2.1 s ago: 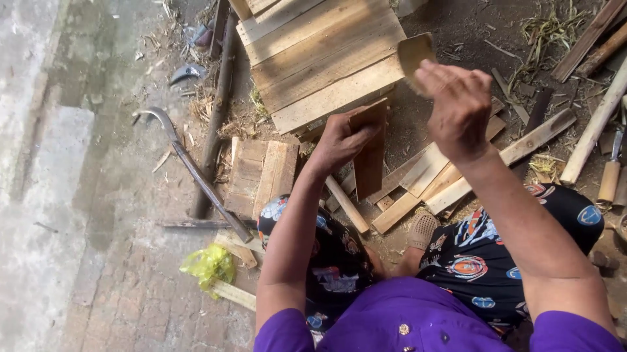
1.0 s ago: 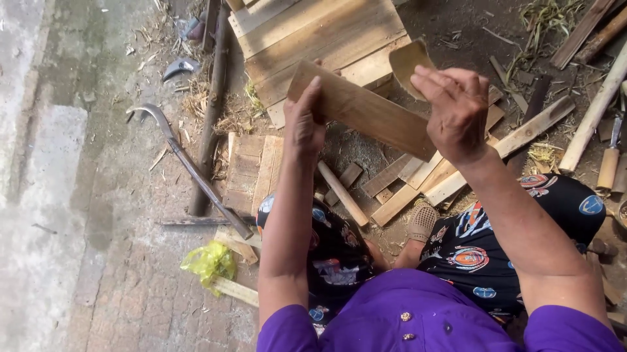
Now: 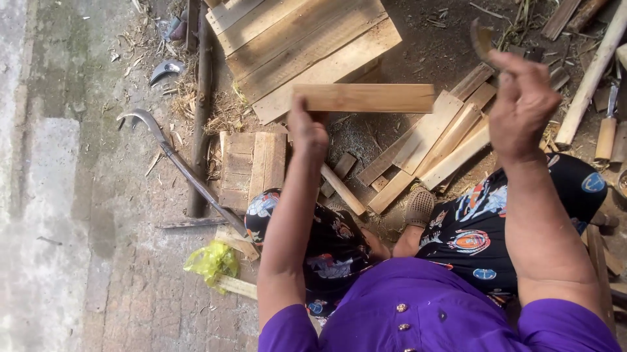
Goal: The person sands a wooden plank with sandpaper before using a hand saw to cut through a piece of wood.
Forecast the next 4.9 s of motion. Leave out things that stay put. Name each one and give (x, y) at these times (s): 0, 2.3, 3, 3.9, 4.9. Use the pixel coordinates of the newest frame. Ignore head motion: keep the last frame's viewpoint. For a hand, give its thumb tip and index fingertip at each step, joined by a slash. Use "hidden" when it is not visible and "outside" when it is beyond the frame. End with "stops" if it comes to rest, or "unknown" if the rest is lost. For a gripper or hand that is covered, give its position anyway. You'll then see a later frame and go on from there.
reddish-brown sandpaper piece: (483, 44) (396, 81) (392, 86) (378, 106) (389, 102)
smooth orange-tan wooden plank: (363, 98) (443, 137) stops
rough wooden plank with jagged end: (237, 243) (237, 243) (244, 245) (152, 255) (308, 83)
left hand: (303, 96)/(305, 95) (258, 229)/(252, 236) (277, 232)/(258, 244) (217, 270)/(226, 227) (301, 115)/(327, 103)
right hand: (501, 69)/(489, 59) (415, 89)/(416, 92) (411, 93)/(412, 96) (394, 113)/(382, 105) (405, 109)/(393, 104)

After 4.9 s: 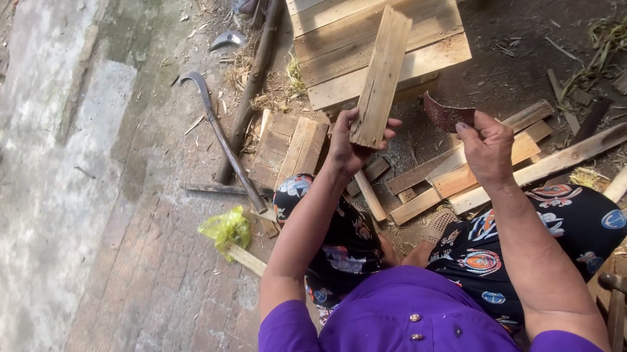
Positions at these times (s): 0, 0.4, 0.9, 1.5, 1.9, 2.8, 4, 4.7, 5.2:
reddish-brown sandpaper piece: (448, 115) (434, 103) (383, 110) (382, 92) (388, 70) (423, 51) (389, 87) (410, 51) (385, 69)
rough wooden plank with jagged end: (381, 78) (388, 93) (395, 100) (402, 114) (403, 119) (391, 98) (380, 78) (329, 79) (329, 92)
left hand: (357, 110)/(384, 103) (364, 118)/(391, 120) (390, 137)/(393, 133) (398, 151)/(402, 147) (400, 158)/(406, 154) (404, 153)/(401, 146) (395, 138)/(388, 109) (299, 84)/(299, 82) (304, 95)/(299, 101)
right hand: (463, 126)/(452, 119) (453, 120)/(440, 112) (398, 117)/(382, 115) (389, 89)/(386, 95) (398, 82)/(383, 83) (428, 65)/(424, 55) (406, 83)/(398, 80) (419, 63)/(407, 38) (390, 75)/(377, 83)

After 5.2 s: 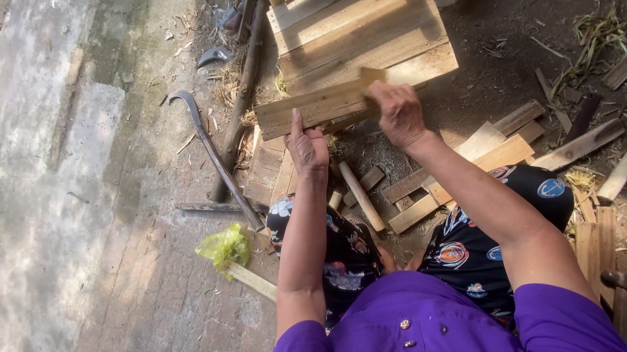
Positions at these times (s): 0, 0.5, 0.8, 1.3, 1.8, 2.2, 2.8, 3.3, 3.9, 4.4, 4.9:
reddish-brown sandpaper piece: (372, 82) (435, 38) (413, 67) (431, 85) hidden hidden hidden hidden hidden hidden hidden
smooth orange-tan wooden plank: (482, 168) (482, 168) (482, 168) (482, 168) (482, 168) (482, 168) (491, 162) (516, 87) (420, 121) stops
rough wooden plank with jagged end: (318, 107) (323, 104) (331, 107) (334, 112) (381, 125) (413, 130) (418, 140) (395, 123) (396, 112) (402, 110) (403, 113)
left hand: (294, 110)/(289, 116) (282, 115)/(284, 111) (288, 114)/(293, 110) (358, 115)/(338, 85) (404, 132)/(394, 113) (436, 158)/(411, 128) (440, 162)/(405, 132) (388, 119)/(392, 122) (393, 116)/(403, 119) (413, 123)/(407, 117) (410, 125)/(410, 119)
right hand: (377, 88)/(365, 96) (444, 52)/(435, 51) (419, 77)/(411, 78) (450, 91)/(445, 97) (556, 197)/(548, 183) (478, 178)/(499, 171) (480, 167)/(492, 170) (508, 117)/(506, 94) (416, 138)/(419, 132) (415, 141)/(421, 127) (413, 138)/(420, 127)

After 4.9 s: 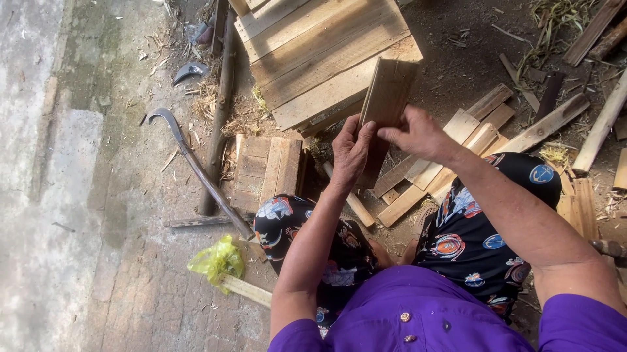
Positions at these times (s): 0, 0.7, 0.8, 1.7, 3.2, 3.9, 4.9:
smooth orange-tan wooden plank: (389, 119) (352, 106) (339, 105) (334, 106) (345, 64) (343, 58) (348, 55)
rough wooden plank with jagged end: (369, 110) hidden hidden hidden (348, 72) (348, 65) (353, 62)
left hand: (376, 121)/(376, 115) (340, 109)/(343, 101) (321, 104)/(322, 105) (321, 106)/(292, 106) (364, 73)/(357, 31) (372, 51)/(354, 20) (379, 49)/(363, 25)
right hand: (383, 132)/(389, 121) (420, 83)/(401, 77) (399, 100)/(387, 102) (383, 133)/(377, 92) (480, 146)/(487, 117) (486, 203)/(508, 198) (474, 169)/(486, 180)

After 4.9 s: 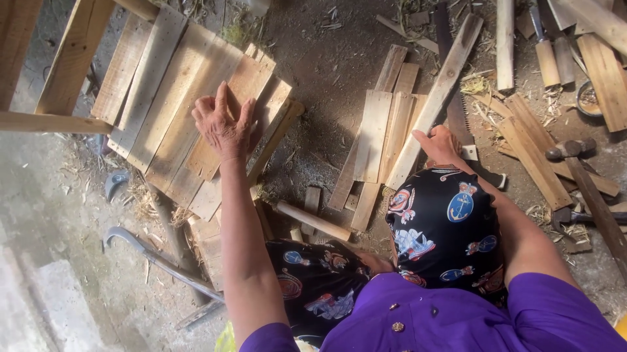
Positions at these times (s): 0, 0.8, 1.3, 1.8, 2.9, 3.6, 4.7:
long pale wooden slat: (435, 101) (384, 117) (384, 135) stops
hand saw with black and white handle: (458, 115) (458, 115) (445, 114) (433, 123) (392, 103) (102, 263) (189, 188)
left hand: (253, 97)/(226, 83) (261, 97)/(231, 82) (261, 94)/(231, 78) (266, 94)/(233, 80) (256, 100)/(223, 79) (254, 102)/(226, 84) (239, 90)/(233, 81)
right hand: (413, 133)/(430, 135) (389, 161)/(402, 146) (462, 162)/(475, 151) (462, 179)/(474, 163) (502, 131)/(513, 115) (345, 169)/(347, 146) (335, 156)/(333, 137)

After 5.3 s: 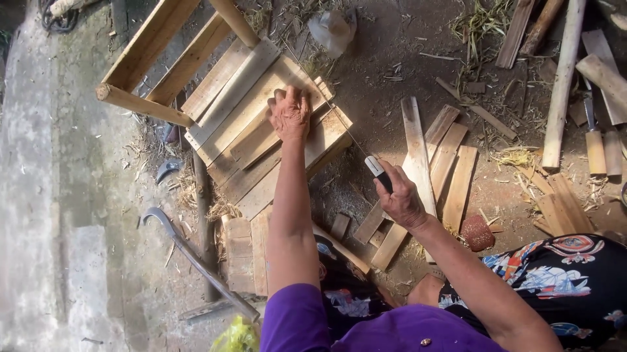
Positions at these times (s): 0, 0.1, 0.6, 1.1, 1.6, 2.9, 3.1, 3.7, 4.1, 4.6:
smooth orange-tan wooden plank: (281, 125) (282, 125) (283, 124) (283, 126) (281, 120) (283, 109) (296, 122) (301, 123) stops
rough wooden plank with jagged end: (285, 130) (286, 130) (287, 129) (288, 133) (287, 126) (288, 115) (300, 127) (305, 128) stops
hand saw with black and white handle: (345, 127) (348, 128) (330, 100) (346, 107) (393, 115) (391, 121) (398, 122) (386, 121) (372, 130) (373, 129)
left hand: (304, 93)/(299, 96) (304, 92)/(300, 97) (308, 93)/(301, 99) (305, 93)/(299, 96) (327, 124)/(308, 98) (318, 101)/(296, 73) (338, 113)/(309, 84) (344, 111)/(317, 93) (348, 106)/(320, 91) (326, 95)/(313, 82)
right hand: (375, 180)/(377, 161) (377, 181)/(379, 161) (356, 152)/(359, 133) (373, 167)/(379, 153) (424, 197)/(431, 185) (421, 196)/(423, 190) (423, 195)/(426, 186) (417, 198)/(422, 182) stops

